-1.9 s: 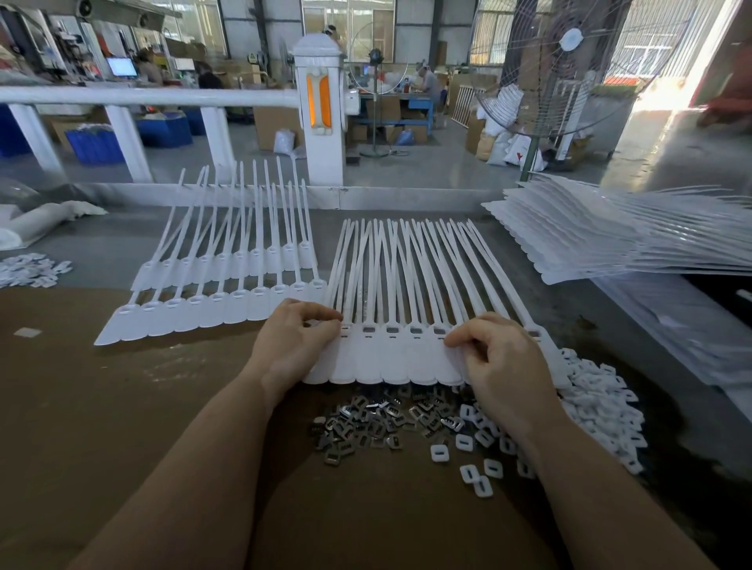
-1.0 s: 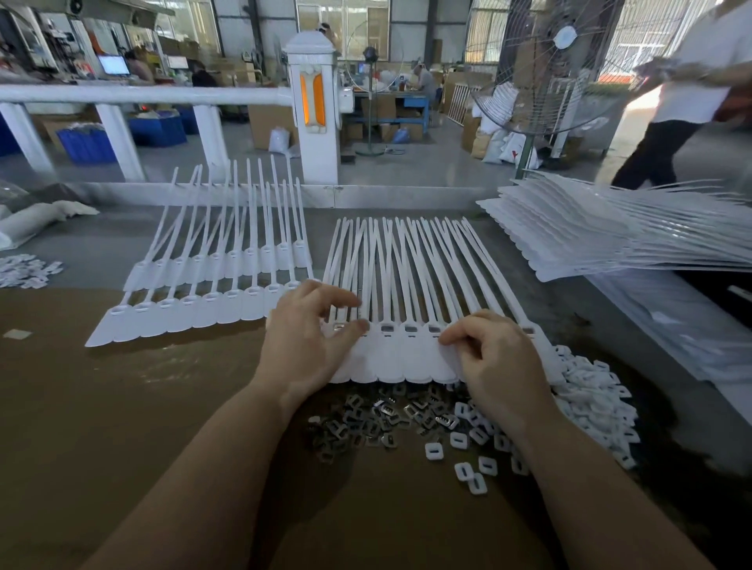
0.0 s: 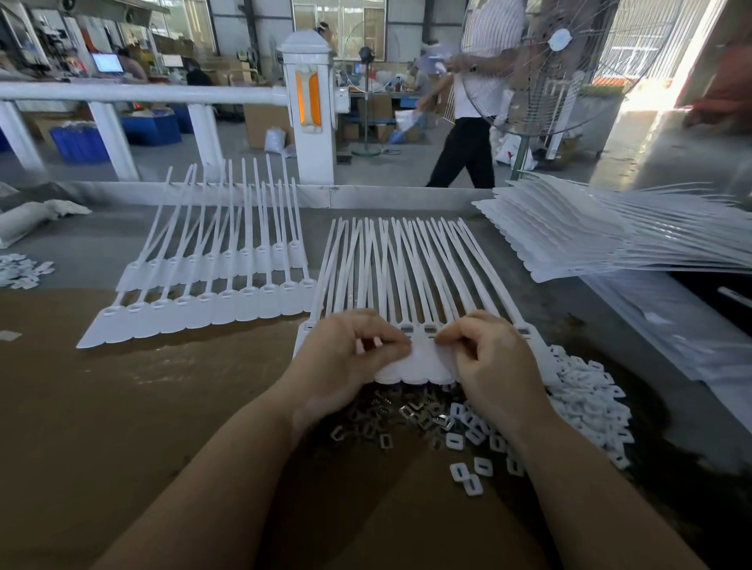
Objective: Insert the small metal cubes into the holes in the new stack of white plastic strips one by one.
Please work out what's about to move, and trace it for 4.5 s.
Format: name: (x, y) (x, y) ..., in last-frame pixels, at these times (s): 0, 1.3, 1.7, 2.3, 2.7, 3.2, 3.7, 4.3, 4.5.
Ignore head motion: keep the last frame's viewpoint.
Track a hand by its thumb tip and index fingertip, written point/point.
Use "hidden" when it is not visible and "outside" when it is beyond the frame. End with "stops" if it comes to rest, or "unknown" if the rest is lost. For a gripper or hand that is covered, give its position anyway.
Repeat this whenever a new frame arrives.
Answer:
small white slotted cap: (454, 441) (454, 441) (454, 441) (458, 442) (460, 443) (457, 439) (385, 325) hidden hidden
left hand: (409, 349)/(417, 349) (364, 322)/(369, 320) (443, 397)/(451, 396) (473, 439)/(472, 425) (470, 439)/(473, 435) (466, 434)/(469, 431) (379, 313)/(386, 306) (382, 317)/(389, 316) (381, 319)/(389, 316)

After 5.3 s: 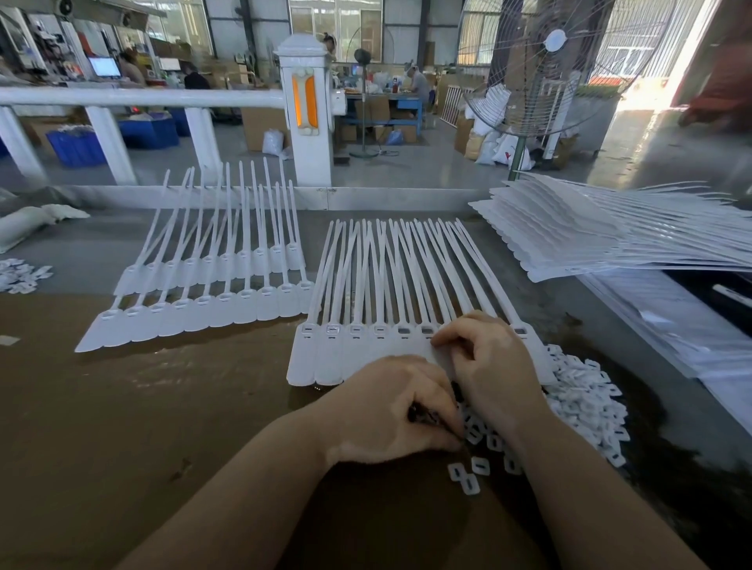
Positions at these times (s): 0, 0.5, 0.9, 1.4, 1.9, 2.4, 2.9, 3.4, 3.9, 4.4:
small white slotted cap: (456, 471) (460, 437) (404, 327) hidden hidden hidden (405, 329) (405, 329) (405, 329) hidden
small white slotted cap: hidden hidden hidden hidden (512, 449) (512, 449) (512, 449) (518, 451) (467, 381) (427, 326)
left hand: (463, 438)/(472, 431) (461, 433)/(466, 428) (400, 321)/(408, 318) (395, 312)/(406, 310) (401, 317)/(411, 319) (406, 326)/(414, 318) (514, 424)/(520, 418) (525, 443)/(535, 435) (518, 428)/(529, 420) (427, 312)/(430, 314)
right hand: (452, 338)/(432, 342) (451, 338)/(432, 342) (452, 337)/(432, 341) (453, 339)/(433, 343) (504, 316)/(481, 305) (498, 306)/(478, 293) (503, 299)/(489, 285) stops

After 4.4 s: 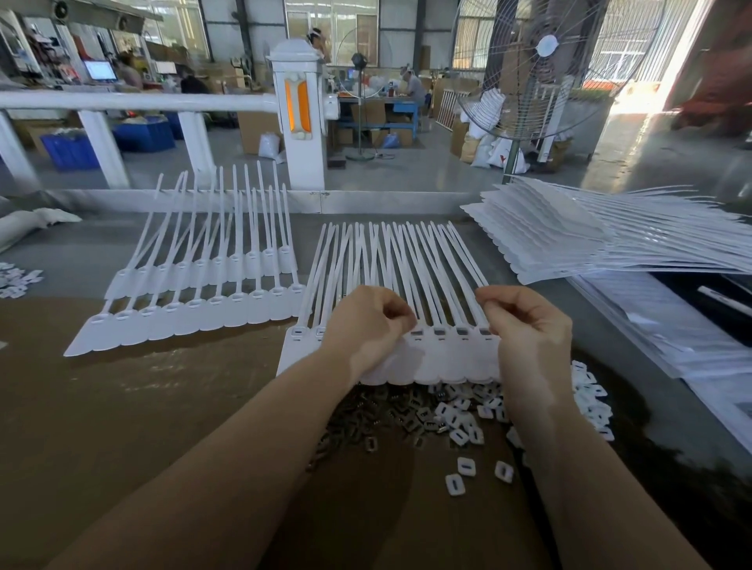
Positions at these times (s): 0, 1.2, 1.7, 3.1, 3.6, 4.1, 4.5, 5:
small white slotted cap: hidden hidden hidden (428, 326) (428, 328) (370, 333) (328, 337) (280, 341)
left hand: (416, 315)/(419, 316) (419, 322)/(423, 325) (501, 383)/(484, 381) (432, 322)/(434, 318) (423, 328)/(429, 319) (261, 310)/(276, 296) (265, 322)/(278, 317) (482, 433)/(496, 430)
right hand: (487, 301)/(476, 290) (485, 304)/(477, 293) (486, 306)/(477, 294) (438, 321)/(427, 318) (436, 324)/(427, 322) (440, 322)/(430, 321) (442, 321)/(433, 320) (458, 309)/(449, 309)

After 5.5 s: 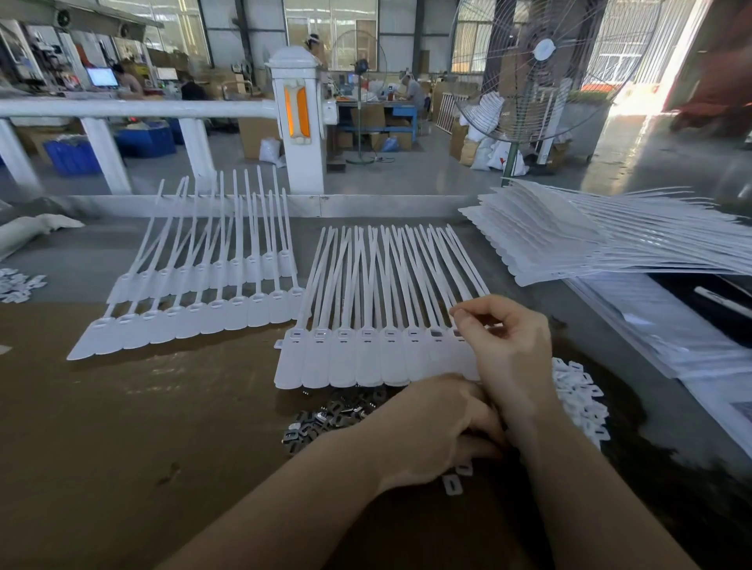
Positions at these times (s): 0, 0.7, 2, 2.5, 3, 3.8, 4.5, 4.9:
small white slotted cap: (464, 397) (429, 325) (438, 333) (437, 332) (437, 332) hidden hidden hidden
small white slotted cap: (452, 484) (452, 484) (452, 484) (452, 484) (465, 455) (442, 329) hidden hidden
left hand: (501, 441)/(512, 438) (425, 314)/(435, 312) (442, 325)/(445, 321) (464, 424)/(481, 419) (469, 458)/(476, 453) (434, 318)/(445, 317) (438, 322)/(449, 322) (438, 317)/(442, 318)
right hand: (456, 310)/(450, 310) (461, 309)/(452, 308) (462, 310)/(456, 310) (468, 307)/(463, 305) (469, 307)/(463, 307) (500, 317)/(492, 301) (485, 321)/(481, 304) (486, 322)/(479, 305)

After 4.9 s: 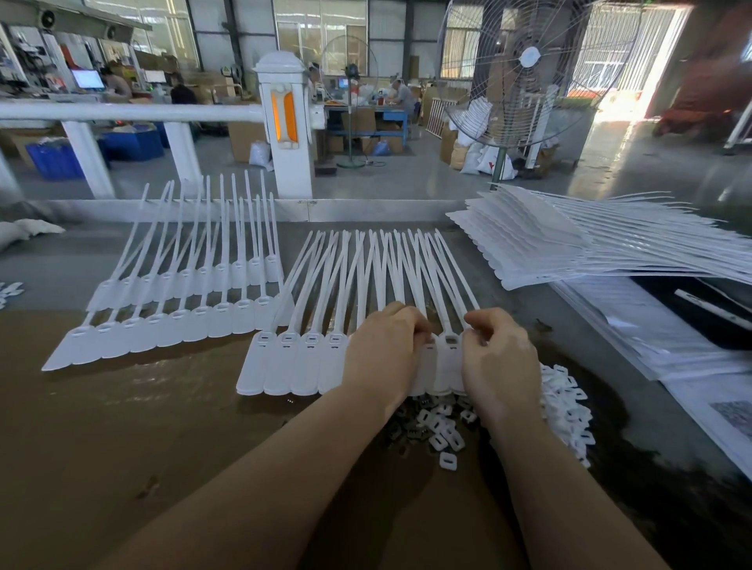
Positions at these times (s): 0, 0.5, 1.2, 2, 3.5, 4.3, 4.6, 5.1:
left hand: (424, 322)/(429, 322) (424, 328)/(431, 327) (429, 340)/(439, 325) (448, 378)/(455, 376) (452, 327)/(456, 324) (452, 337)/(461, 332) (449, 340)/(459, 327) (442, 330)/(445, 320)
right hand: (472, 326)/(465, 309) (462, 333)/(453, 322) (460, 335)/(449, 329) (466, 334)/(451, 326) (471, 326)/(462, 317) (474, 327)/(462, 318) (474, 327)/(463, 319) (462, 333)/(460, 327)

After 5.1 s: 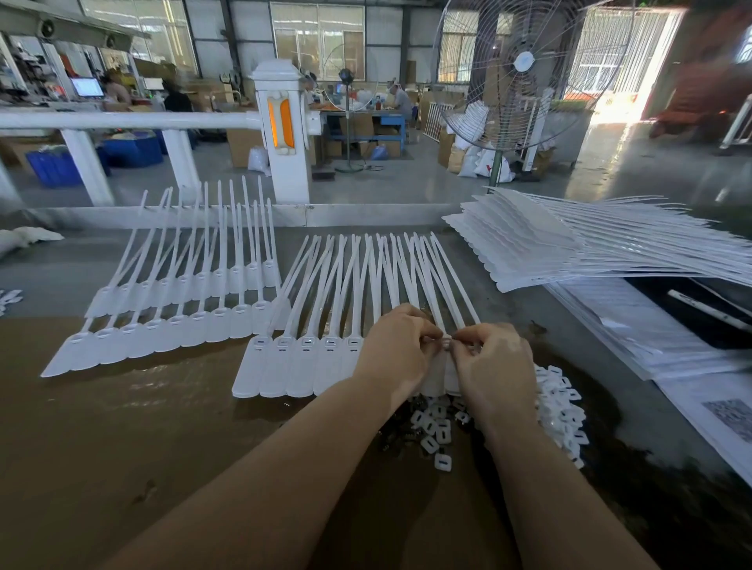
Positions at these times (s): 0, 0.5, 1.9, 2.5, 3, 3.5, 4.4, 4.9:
left hand: (437, 332)/(440, 322) (440, 329)/(441, 326) (452, 397)/(462, 394) (453, 426)/(459, 424) (441, 333)/(447, 326) (460, 326)/(465, 327) (467, 330)/(466, 328) (457, 333)/(458, 333)
right hand: (457, 335)/(455, 329) (457, 336)/(454, 331) (477, 310)/(465, 301) (476, 309)/(468, 305) (484, 311)/(473, 305) (491, 313)/(481, 308) (508, 309)/(496, 303) (498, 308)/(488, 304)

